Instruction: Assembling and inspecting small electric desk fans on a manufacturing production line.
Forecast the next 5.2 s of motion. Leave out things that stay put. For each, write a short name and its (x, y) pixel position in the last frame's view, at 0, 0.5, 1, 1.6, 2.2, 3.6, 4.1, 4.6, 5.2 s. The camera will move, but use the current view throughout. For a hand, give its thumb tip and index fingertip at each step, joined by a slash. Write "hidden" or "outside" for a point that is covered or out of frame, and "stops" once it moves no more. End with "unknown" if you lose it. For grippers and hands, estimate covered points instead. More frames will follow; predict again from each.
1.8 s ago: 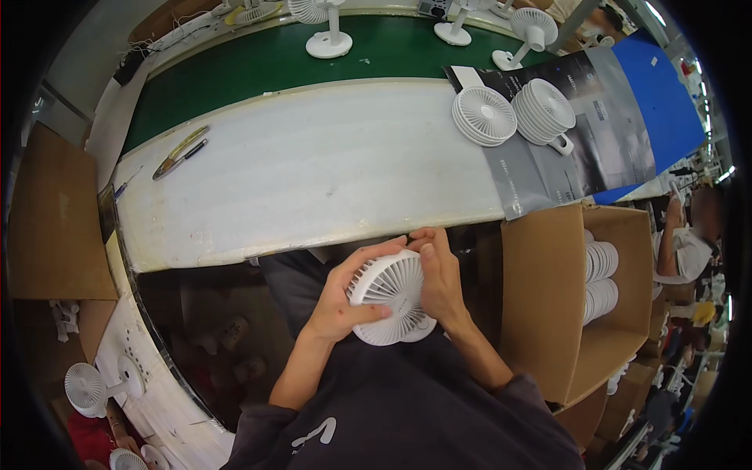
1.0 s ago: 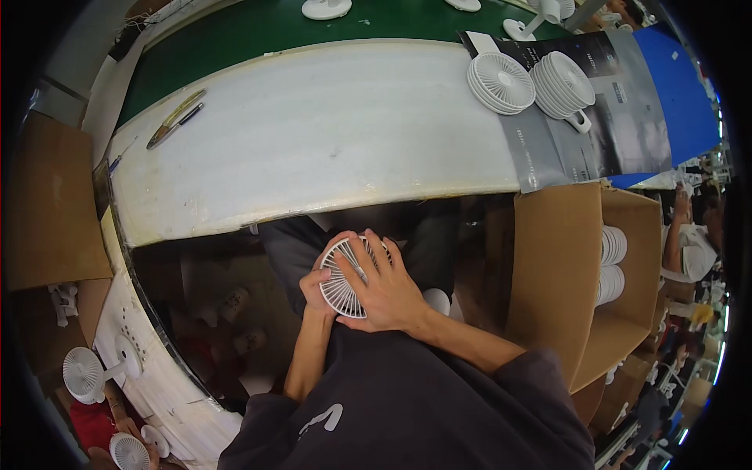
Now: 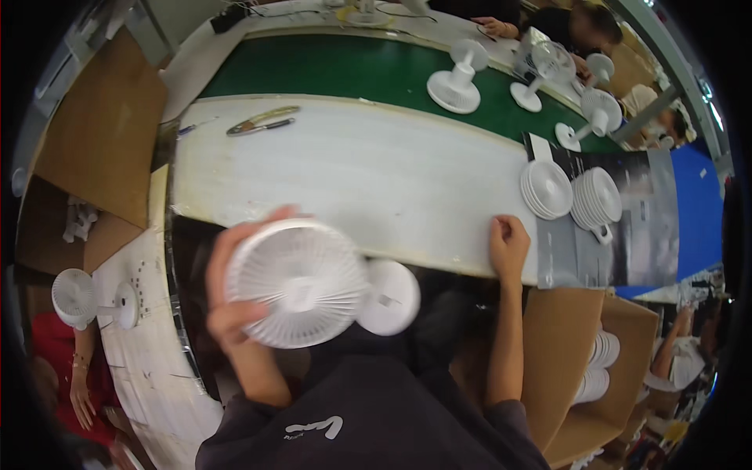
white desk fan: (311, 288) (101, 361) (96, 352) (89, 379) stops
white desk fan: (456, 82) (456, 82) (456, 82) (451, 78) (455, 77) (403, 154) (404, 157) (404, 162) (418, 183)
left hand: (259, 320)/(260, 225) (77, 365)/(65, 366) (65, 355)/(56, 358) (441, 89)/(452, 72) (461, 51)/(458, 49) (401, 110)/(407, 109) (401, 112)/(402, 112) (393, 112)/(403, 119) (434, 134)/(430, 144)
right hand: (496, 225)/(496, 222) (492, 226)/(493, 224) (537, 219)/(553, 203) (527, 217)/(542, 200) (524, 215)/(540, 197) unknown

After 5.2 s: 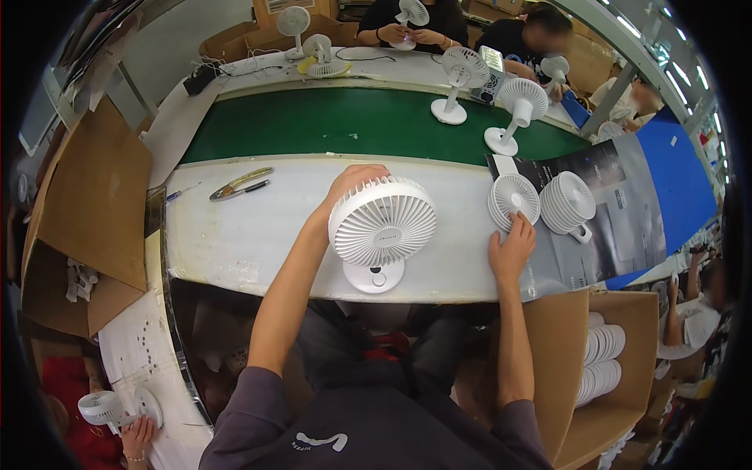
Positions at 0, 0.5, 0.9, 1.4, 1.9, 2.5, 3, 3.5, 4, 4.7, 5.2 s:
white desk fan: (381, 228) (369, 210) (345, 199) (171, 253) (97, 346) stops
round white fan grille: (516, 200) (516, 200) (516, 200) (516, 200) (516, 200) (516, 200) (516, 200) (516, 202) (488, 210) (516, 208) (508, 206)
left hand: (388, 181)/(387, 191) (359, 171)/(362, 170) (318, 169)/(325, 163) (136, 275)/(141, 260) (93, 362)/(95, 361) (105, 356)/(98, 368) (269, 216)/(271, 210) unknown

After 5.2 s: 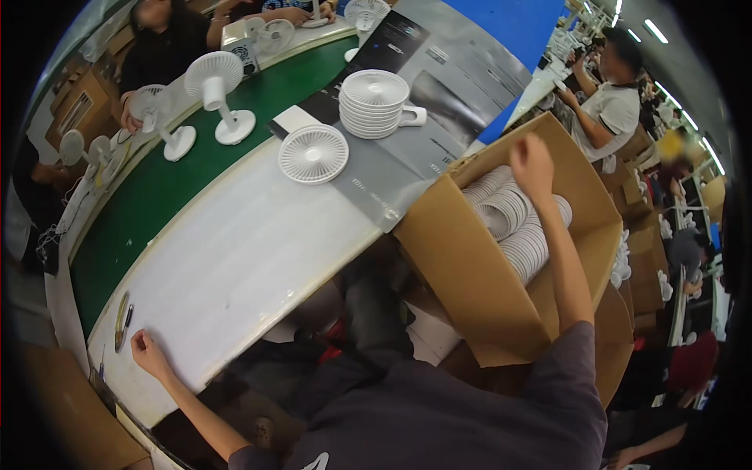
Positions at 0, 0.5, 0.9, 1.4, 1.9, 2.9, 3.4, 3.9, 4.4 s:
stack of white fan grilles: (503, 214) (503, 214) (493, 215) (495, 217) (495, 211) (309, 129) stops
left hand: (142, 334)/(143, 330) (142, 336)/(142, 333) (142, 335)/(143, 333) (146, 335)/(146, 333) (148, 334)/(147, 332) (328, 187)/(285, 140) (326, 185)/(285, 140) (324, 181)/(283, 142) (285, 178)/(269, 157)
right hand: (518, 149)/(524, 139) (484, 228)/(502, 198) (488, 239)/(490, 207) (487, 223)/(491, 198) (489, 213)/(487, 195) (340, 111)/(337, 111) (340, 116)/(337, 122) (342, 114)/(336, 119) (328, 206)/(334, 209)

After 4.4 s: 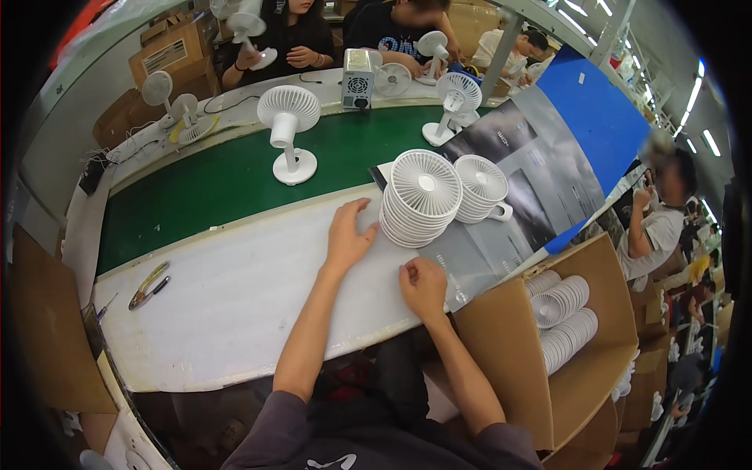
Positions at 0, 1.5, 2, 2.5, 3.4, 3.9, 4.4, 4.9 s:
white desk fan: (249, 33) (249, 33) (249, 33) (327, 153) (280, 123) (208, 215) (184, 298) (181, 306)
round white fan grille: (427, 183) (427, 183) (427, 183) (427, 183) (427, 183) (427, 183) (427, 183) (362, 264)
left hand: (374, 227)/(366, 202) (160, 308)/(158, 306) (178, 294)/(176, 290) (325, 179)/(324, 159) (247, 102)/(248, 111) (149, 191)/(161, 193) (133, 293)/(138, 276) (169, 319)/(150, 295)
right hand: (406, 269)/(410, 273) (409, 271)/(411, 272) (403, 271)/(405, 271) (400, 273)/(404, 272) (398, 272)/(402, 272) (409, 272)/(412, 257) (430, 220)/(432, 207) (392, 260)/(398, 241)

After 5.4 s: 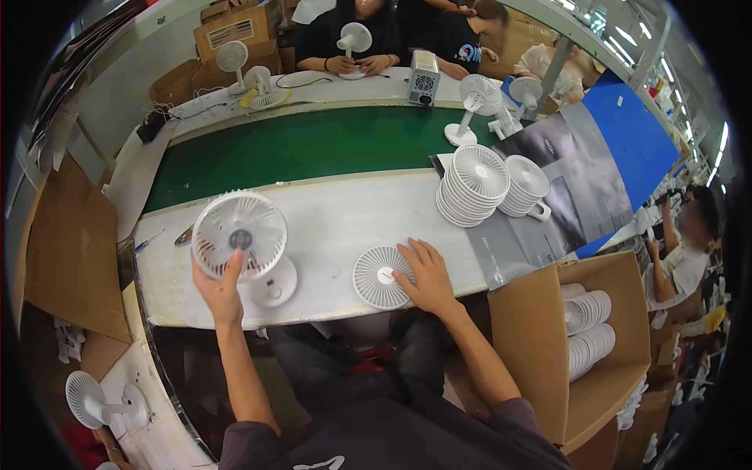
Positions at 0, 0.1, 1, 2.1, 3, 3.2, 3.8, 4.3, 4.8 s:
white desk fan: (243, 242) (236, 262) (323, 340) (346, 339) (374, 323) (392, 310) (406, 307) (398, 316) (399, 322)
round white fan grille: (385, 276) (385, 276) (373, 266) (369, 328) (424, 298) (440, 284) (453, 278) (443, 292) (433, 305)
left hand: (236, 254)/(210, 231) (227, 280)/(198, 252) (325, 349)/(299, 319) (371, 349)/(344, 300) (414, 355)/(397, 249) (429, 339)/(406, 238) (438, 332)/(406, 240) (434, 348)/(407, 246) (424, 363)/(408, 262)
right hand: (397, 276)/(405, 248) (392, 277)/(404, 247) (360, 297)/(371, 249) (372, 365)/(362, 307) (402, 366)/(416, 254) (428, 356)/(428, 246) (450, 349)/(432, 248) (440, 369)/(428, 257) (434, 379)/(429, 265)

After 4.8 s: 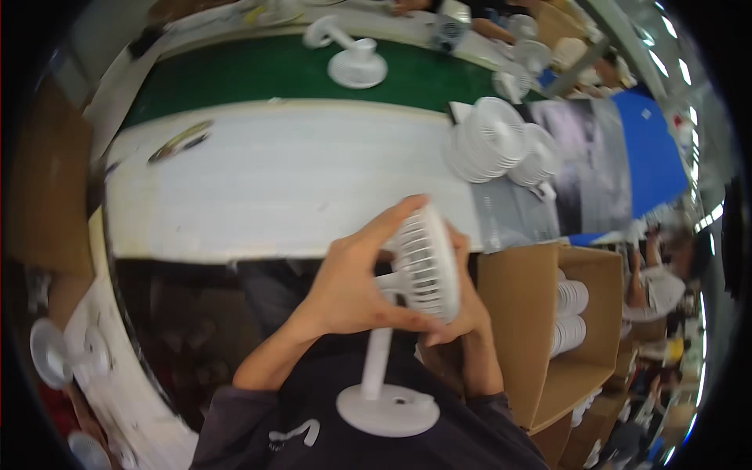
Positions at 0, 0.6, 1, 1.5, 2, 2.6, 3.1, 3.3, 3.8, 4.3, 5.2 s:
white desk fan: (417, 280) (377, 278) (390, 295) (370, 312) (320, 304) (303, 311) (308, 312) (281, 315) (71, 340) (65, 351) (56, 351)
round white fan grille: (442, 261) (386, 277) (398, 298) (374, 312) (319, 301) (302, 310) (306, 310) (280, 316) (63, 341) (59, 352) hidden
round white fan grille: (499, 128) (499, 128) (499, 128) (499, 128) (499, 128) (499, 128) (499, 128) (499, 128) (500, 127) (421, 126) (369, 158)
left hand: (420, 326)/(419, 205) (381, 294)/(378, 212) (386, 320)/(397, 250) (367, 329)/(387, 273) (298, 315)/(301, 265) (277, 315)/(289, 274) (282, 324)/(286, 279) (257, 338)/(251, 275) unknown
right hand: (429, 346)/(438, 214) (362, 318)/(389, 241) (435, 271)/(410, 236) (401, 272)/(383, 284) (314, 340)/(313, 284) (290, 341)/(288, 292) (290, 343)/(294, 291) (302, 340)/(301, 290) (494, 168)/(501, 149) (444, 138)/(453, 122) (373, 179)/(383, 155)

